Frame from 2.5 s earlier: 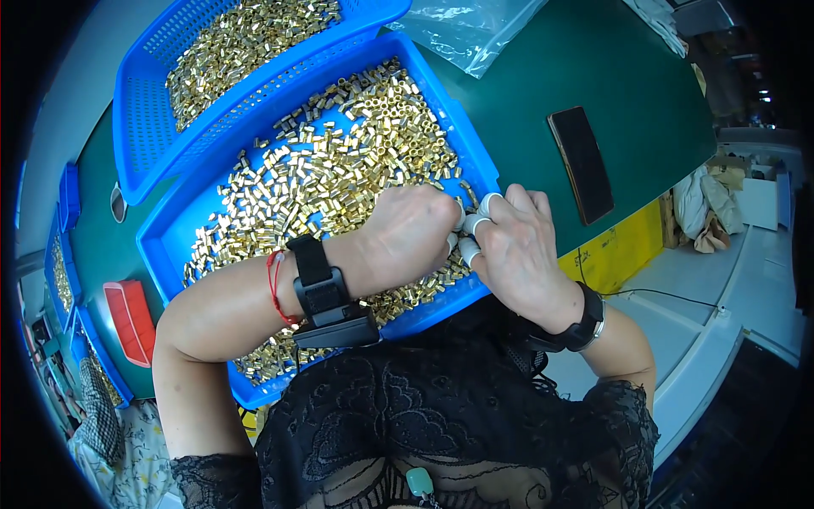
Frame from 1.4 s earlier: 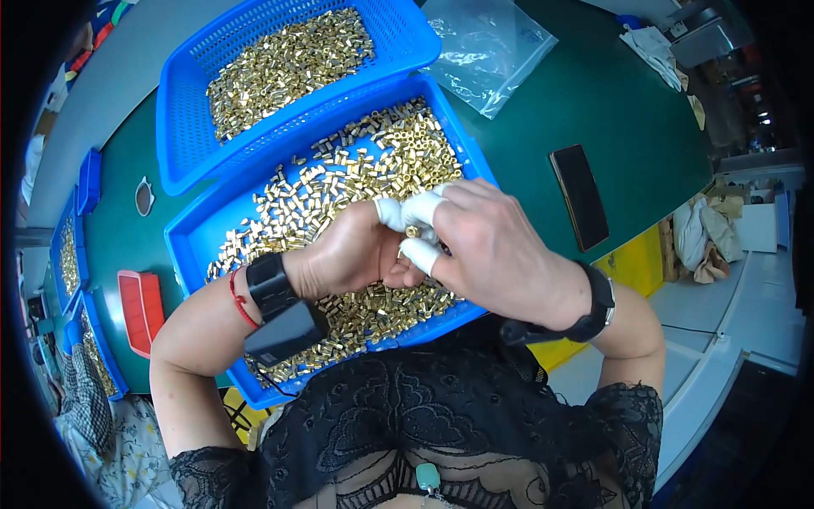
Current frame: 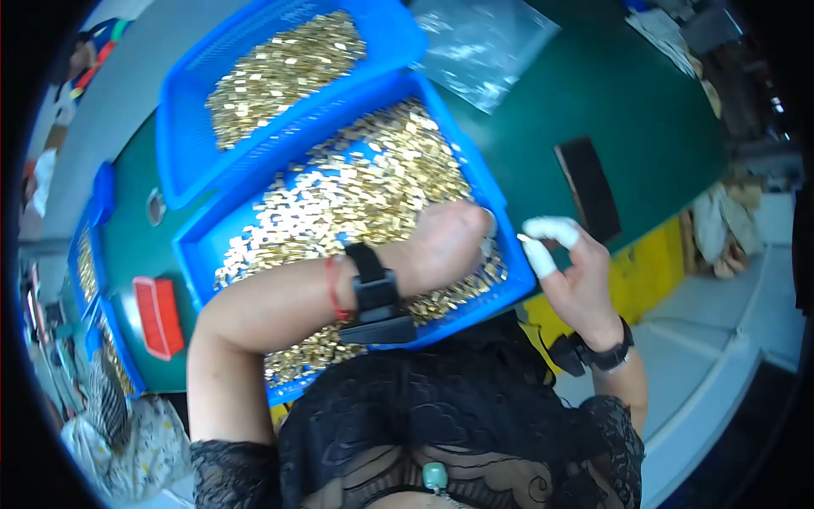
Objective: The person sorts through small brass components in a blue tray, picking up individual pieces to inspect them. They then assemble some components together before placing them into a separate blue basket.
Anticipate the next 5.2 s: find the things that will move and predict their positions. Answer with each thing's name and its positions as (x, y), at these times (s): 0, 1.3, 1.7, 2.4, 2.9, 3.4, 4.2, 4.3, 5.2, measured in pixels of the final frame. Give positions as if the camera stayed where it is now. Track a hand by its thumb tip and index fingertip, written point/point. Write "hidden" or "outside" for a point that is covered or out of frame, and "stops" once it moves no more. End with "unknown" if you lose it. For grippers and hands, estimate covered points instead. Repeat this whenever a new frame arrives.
left hand: (471, 245)/(475, 240) (275, 118)/(280, 98) (419, 193)/(428, 171) (426, 194)/(433, 174) (435, 194)/(434, 178) (429, 196)/(432, 181) (423, 195)/(429, 176) (422, 196)/(428, 176) (411, 194)/(418, 182)
right hand: (532, 244)/(532, 230) (483, 201)/(471, 179) (481, 191)/(469, 169) (480, 190)/(474, 166) (477, 188)/(477, 171) (475, 186)/(472, 171) (481, 196)/(478, 185) (481, 198)/(478, 186) (461, 194)/(465, 184)

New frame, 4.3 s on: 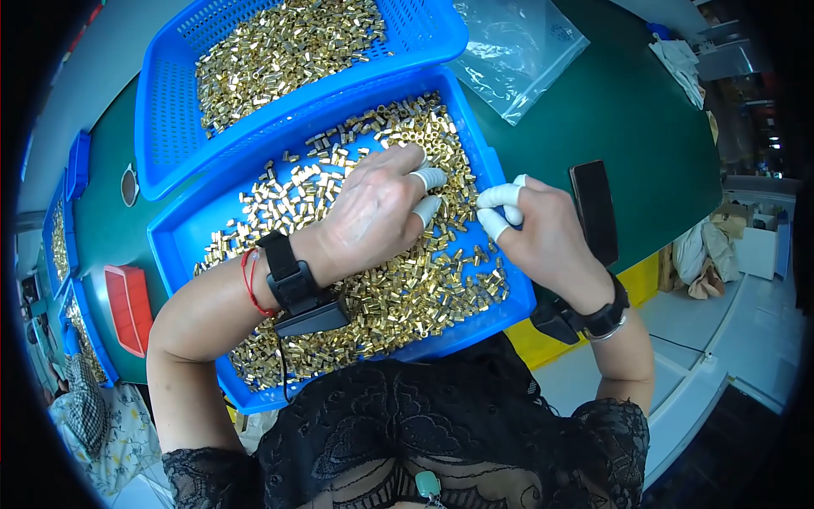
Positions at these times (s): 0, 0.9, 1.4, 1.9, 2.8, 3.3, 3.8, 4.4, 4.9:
left hand: (429, 203)/(438, 182) (416, 198)/(425, 186) (422, 206)/(423, 194) (421, 203)/(422, 194) (400, 267)/(409, 242) (408, 246)/(420, 248) (404, 231)/(416, 247) (380, 212)/(409, 233) (292, 123)/(332, 133)
right hand: (494, 214)/(492, 200) (469, 203)/(474, 193) (462, 200)/(473, 192) (464, 197)/(470, 189) (431, 271)/(434, 247) (425, 265)/(450, 257) (430, 261)/(453, 251) (385, 284)/(400, 271) (461, 201)/(448, 191)

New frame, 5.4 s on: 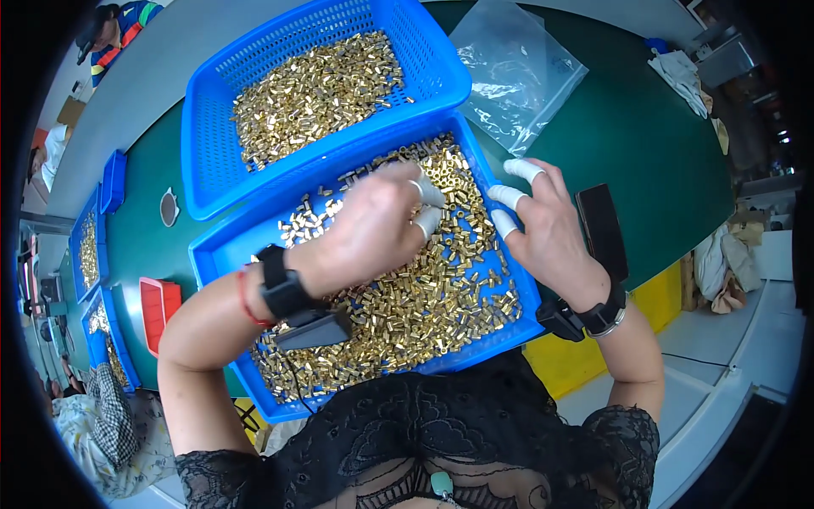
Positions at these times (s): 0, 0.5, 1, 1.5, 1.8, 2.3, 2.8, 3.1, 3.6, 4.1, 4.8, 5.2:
handful of brass components: hidden hidden hidden hidden hidden hidden hidden hidden (535, 222) (541, 226) (550, 231) (559, 229)
left hand: (427, 210)/(434, 198) (438, 220)/(445, 212) (430, 205)/(428, 207) (435, 251)/(431, 245) (433, 249)/(433, 244) (419, 238)/(422, 232) (427, 211)/(431, 212) (436, 228)/(434, 224) (431, 223)/(441, 218) (425, 254)/(432, 247) (431, 252)/(430, 256) (445, 233)/(450, 231)
right hand: (508, 212)/(501, 196) (484, 221)/(477, 207) (505, 217)/(501, 205) (483, 249)/(481, 236) (481, 244)/(482, 235) (484, 227)/(485, 224) (481, 230)/(481, 230) (480, 231)/(483, 232) (507, 234)/(509, 237) (475, 251)/(475, 246) (536, 235)/(528, 237) (479, 254)/(483, 249)

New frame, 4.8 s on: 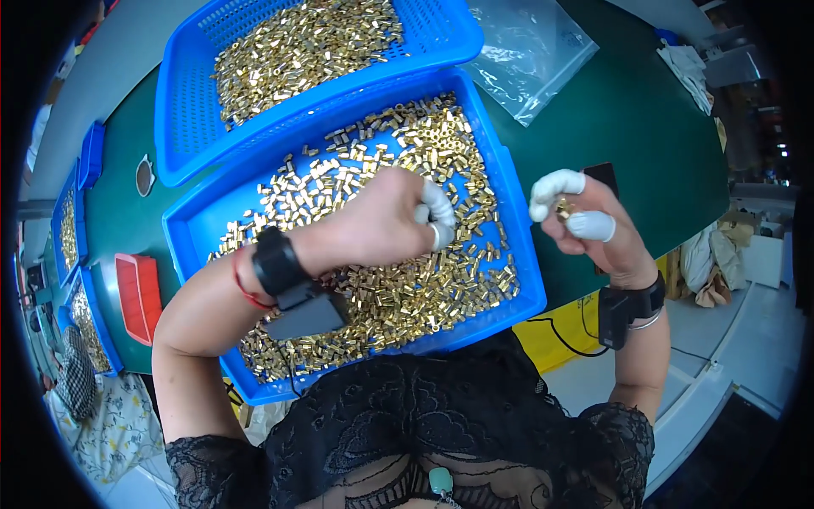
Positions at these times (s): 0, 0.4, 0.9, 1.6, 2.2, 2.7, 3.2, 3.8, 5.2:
handful of brass components: (563, 209) (573, 208) (586, 207) (585, 207) (584, 206) hidden hidden (502, 74) hidden
left hand: (428, 222)/(428, 226) (445, 202)/(450, 200) (461, 210)/(460, 205) (449, 199)/(452, 208) (465, 219)/(469, 210) (450, 215)/(449, 220) (451, 207)/(456, 209) (336, 59)/(340, 64) (414, 193)/(421, 175)
right hand: (548, 211)/(539, 213) (479, 227)/(484, 222) (562, 216)/(555, 215) (509, 213)/(511, 214) (569, 200)/(562, 210) (511, 191)/(515, 183) (491, 194)/(496, 201) (449, 39)/(437, 64) (485, 206)/(469, 182)

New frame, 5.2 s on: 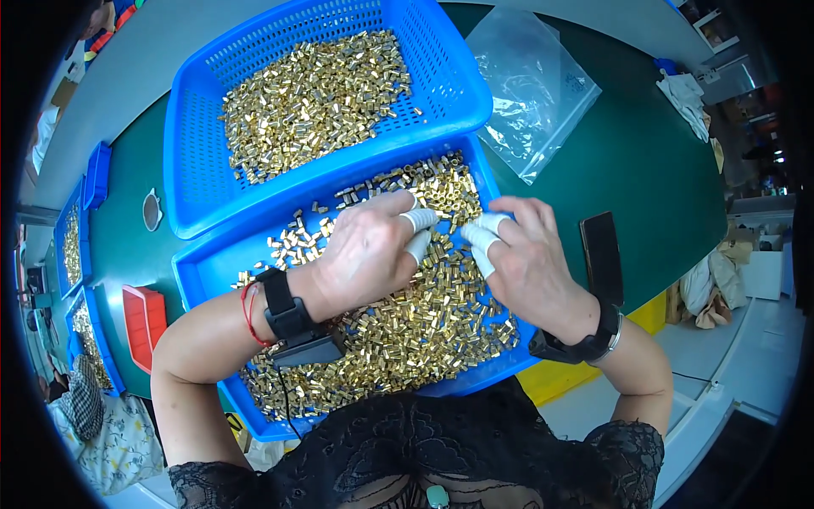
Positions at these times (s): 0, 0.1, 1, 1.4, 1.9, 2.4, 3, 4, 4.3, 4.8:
left hand: (420, 252)/(427, 235) (424, 241)/(433, 219) (414, 245)/(420, 230) (418, 218)/(443, 183) (425, 211)/(445, 179) (414, 219)/(432, 192) (411, 230)/(444, 197) (425, 227)/(433, 205) stops
right hand: (487, 263)/(472, 240) (487, 246)/(475, 221) (489, 240)/(480, 216) (499, 221)/(484, 192) (490, 199)/(478, 164) (491, 210)/(474, 176) (507, 243)/(493, 218) (503, 234)/(468, 206) (500, 233)/(472, 208) (487, 236)/(474, 207)

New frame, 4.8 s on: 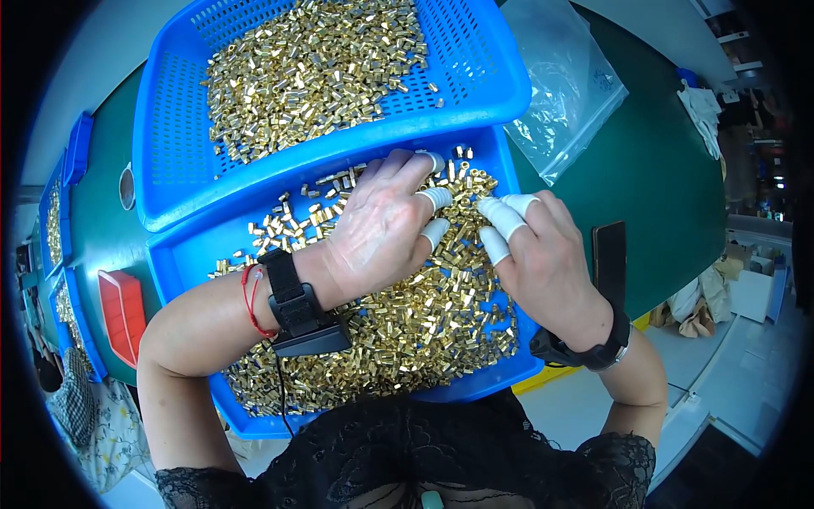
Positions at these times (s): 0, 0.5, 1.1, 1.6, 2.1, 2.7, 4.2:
left hand: (435, 225)/(445, 200) (432, 225)/(434, 207) (429, 227)/(432, 212) (424, 226)/(430, 212) (419, 224)/(427, 216) (422, 228)/(424, 217) (429, 232)/(433, 216)
right hand: (498, 238)/(488, 205) (494, 231)/(498, 218) (502, 224)/(504, 216) (500, 220)/(494, 212) (492, 221)/(494, 215) (482, 224)/(489, 216) (471, 236)/(483, 228)

